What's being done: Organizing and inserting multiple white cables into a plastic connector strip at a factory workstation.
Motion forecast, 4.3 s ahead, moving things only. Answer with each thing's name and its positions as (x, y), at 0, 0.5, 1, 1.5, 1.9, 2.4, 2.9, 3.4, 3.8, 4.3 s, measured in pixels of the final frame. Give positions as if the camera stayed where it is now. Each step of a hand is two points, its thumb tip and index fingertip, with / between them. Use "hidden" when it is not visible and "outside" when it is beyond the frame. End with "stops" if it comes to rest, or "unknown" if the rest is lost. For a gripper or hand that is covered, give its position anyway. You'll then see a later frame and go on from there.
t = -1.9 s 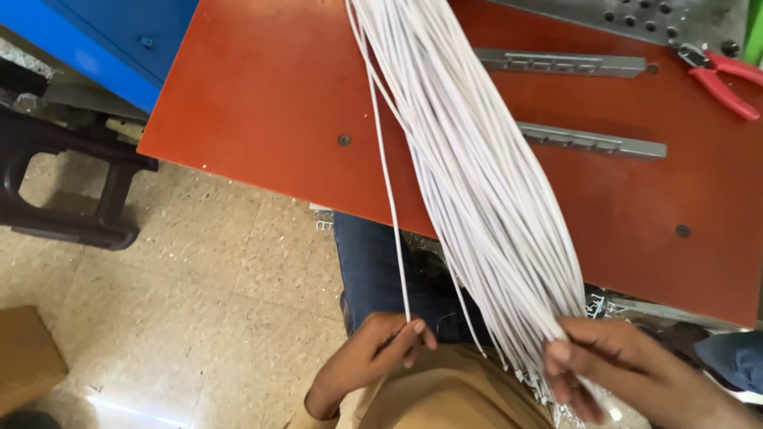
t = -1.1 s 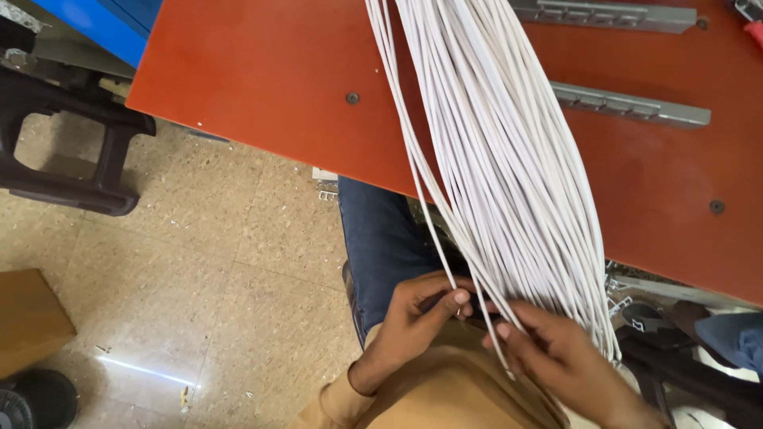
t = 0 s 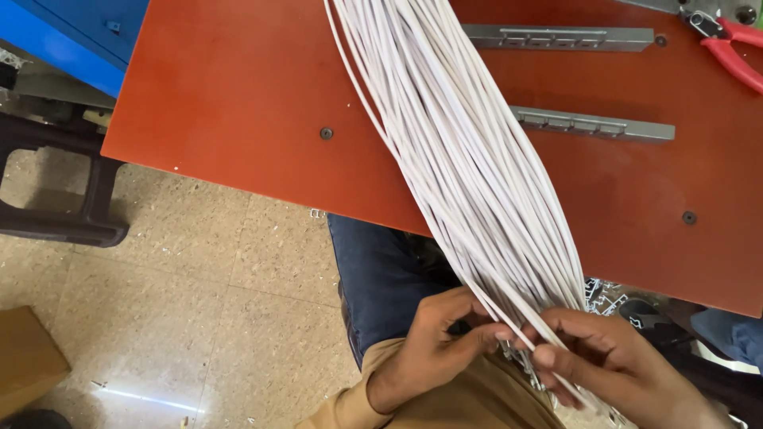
small bunch of white cables: (417, 191) (417, 187) (414, 184) (385, 176) (425, 180) (374, 157) (347, 150) (357, 161) (328, 160) (352, 167)
left hand: (504, 330)/(506, 324) (503, 333)/(514, 326) (506, 332)/(519, 319) (465, 378)/(475, 367) (530, 386)/(525, 359) (370, 224)/(393, 179) (366, 202)/(380, 179) (364, 205)/(403, 177) (342, 211)/(376, 221) (364, 244)/(403, 222)
right hand: (544, 350)/(530, 346) (534, 354)/(539, 371) (537, 360)/(521, 360) (545, 378)/(538, 360) (481, 310)/(472, 293) (491, 329)/(481, 268) (396, 176)/(398, 129) (411, 220)/(373, 202) (441, 195)/(422, 145) (441, 360)/(430, 346)

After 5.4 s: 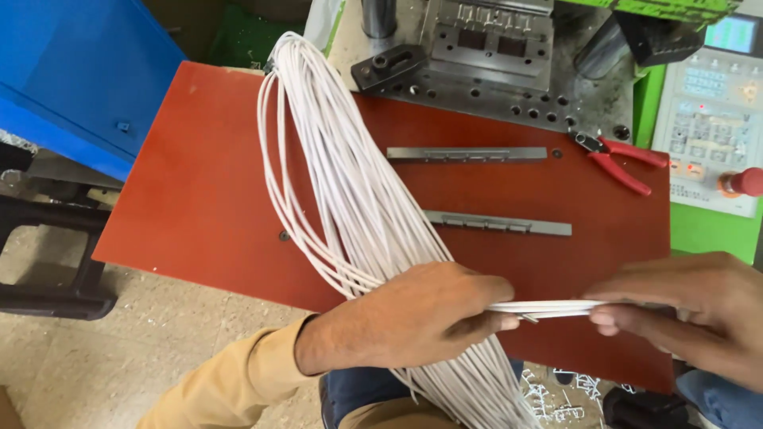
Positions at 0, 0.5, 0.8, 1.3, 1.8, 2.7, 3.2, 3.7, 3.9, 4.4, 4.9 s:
small bunch of white cables: (328, 260) (309, 251) (308, 262) (340, 246) (375, 239) (380, 233) (373, 235) (374, 238) (377, 240) stops
slotted grey connector strip: (467, 154) (467, 154) (467, 154) (467, 154) (483, 165) (452, 143) (445, 141) (444, 140) (470, 137) stops
left hand: (513, 328)/(496, 320) (511, 241)/(512, 255) (516, 207)/(519, 225) (488, 166)/(505, 172) (428, 174)/(436, 156) (436, 168)/(434, 143) (434, 163)/(432, 141) (435, 161)/(436, 140) (434, 160)/(434, 140) (431, 162)/(427, 142) (432, 161)/(428, 141)
right hand: (655, 310)/(630, 290) (607, 167)/(543, 152) (624, 167)/(583, 121) (510, 172)/(506, 152) (551, 158)/(552, 150) (475, 153)/(480, 144) (479, 158)/(468, 146) (475, 152)/(462, 130) (487, 157)/(511, 111) (506, 159)/(528, 140) (528, 145)/(508, 127)

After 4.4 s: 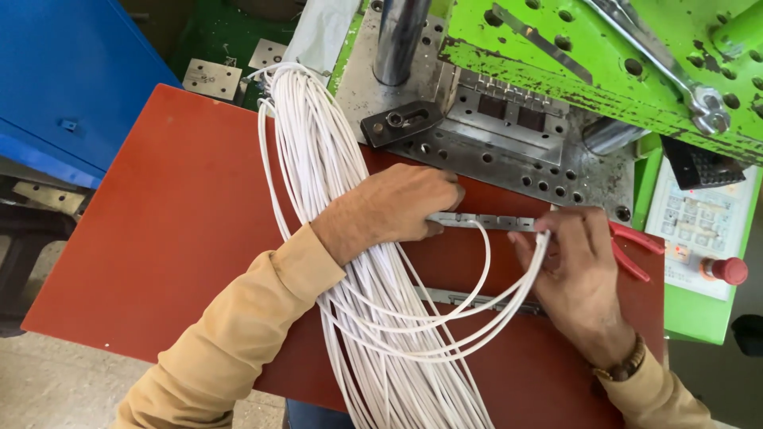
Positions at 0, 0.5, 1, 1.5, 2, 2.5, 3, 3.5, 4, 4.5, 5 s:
left hand: (437, 232)/(435, 210) (438, 230)/(436, 209) (437, 231)/(434, 209) (434, 228)/(436, 209) (432, 231)/(435, 208) (428, 226)/(431, 205) (426, 224)/(436, 201) (424, 221)/(439, 197) (419, 220)/(429, 201) (427, 225)/(432, 206) (427, 225)/(434, 207)
right hand: (519, 239)/(547, 225) (547, 230)/(528, 210) (496, 240)/(500, 222) (523, 234)/(502, 219) (534, 275)/(574, 241) (554, 255)/(537, 228) (526, 231)/(527, 212) (509, 225)/(528, 196) (516, 251)/(497, 225) (554, 226)/(549, 209) (545, 229)/(537, 220)

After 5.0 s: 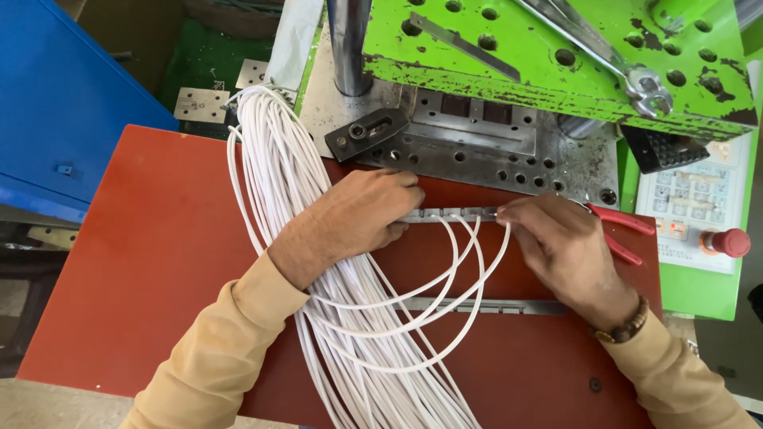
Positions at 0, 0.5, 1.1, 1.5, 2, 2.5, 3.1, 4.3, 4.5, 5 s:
small bunch of white cables: (343, 328) (343, 334) (337, 348) (327, 336) (318, 240) (322, 239) (320, 237) (322, 233) (326, 225) (324, 232)
slotted grey connector strip: (459, 214) (465, 217) (466, 179) (467, 155) hidden hidden hidden hidden hidden hidden
left hand: (400, 230)/(404, 211) (407, 233)/(413, 214) (411, 216)/(399, 159) (447, 255)/(447, 286) (471, 144)/(474, 176) (467, 148)/(469, 165) (471, 153)/(473, 160) (473, 146)/(457, 159) stops
right hand: (519, 224)/(508, 215) (510, 227)/(507, 207) (532, 216)/(523, 180) (537, 196)/(521, 151) (516, 121)/(516, 99) (509, 125)/(511, 95) (496, 140)/(507, 124) (493, 122)/(483, 100) (537, 75)/(519, 66) (524, 85)/(515, 67)

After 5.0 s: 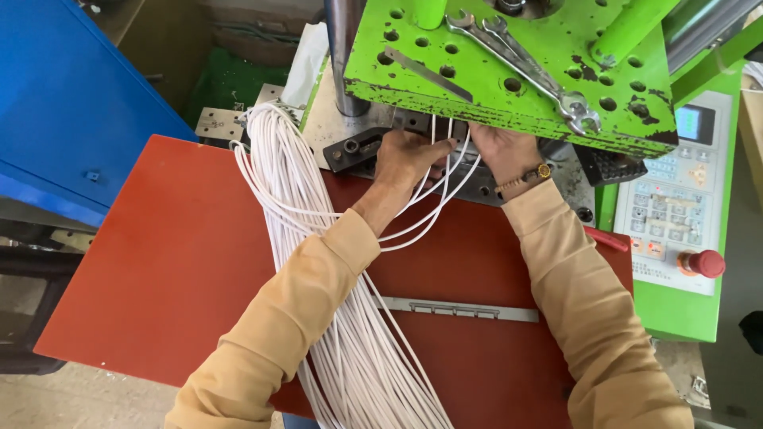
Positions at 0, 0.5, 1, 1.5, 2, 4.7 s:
small bunch of white cables: (316, 223) (319, 223) (314, 222) (308, 221) (312, 230) (357, 230)
left hand: (455, 143)/(440, 156) (453, 143)/(440, 152) (453, 143)/(444, 154) (441, 144)/(435, 151) (435, 156)/(434, 163) unknown
right hand: (504, 94)/(496, 78) (518, 89)/(506, 84) (665, 262)/(695, 262) (450, 170)/(467, 122) (443, 146)/(440, 124) unknown

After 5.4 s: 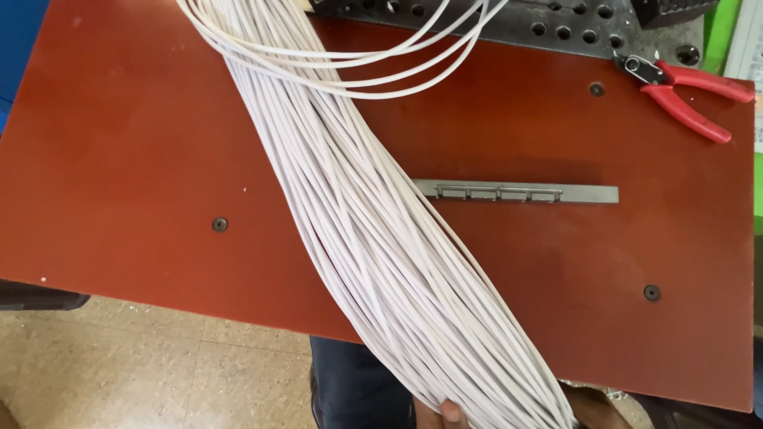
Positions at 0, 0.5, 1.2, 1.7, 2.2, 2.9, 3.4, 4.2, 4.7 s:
small bunch of white cables: (296, 274) (297, 269) (329, 296) (324, 308) (307, 313) (395, 242) (288, 357) (286, 367) (397, 379)

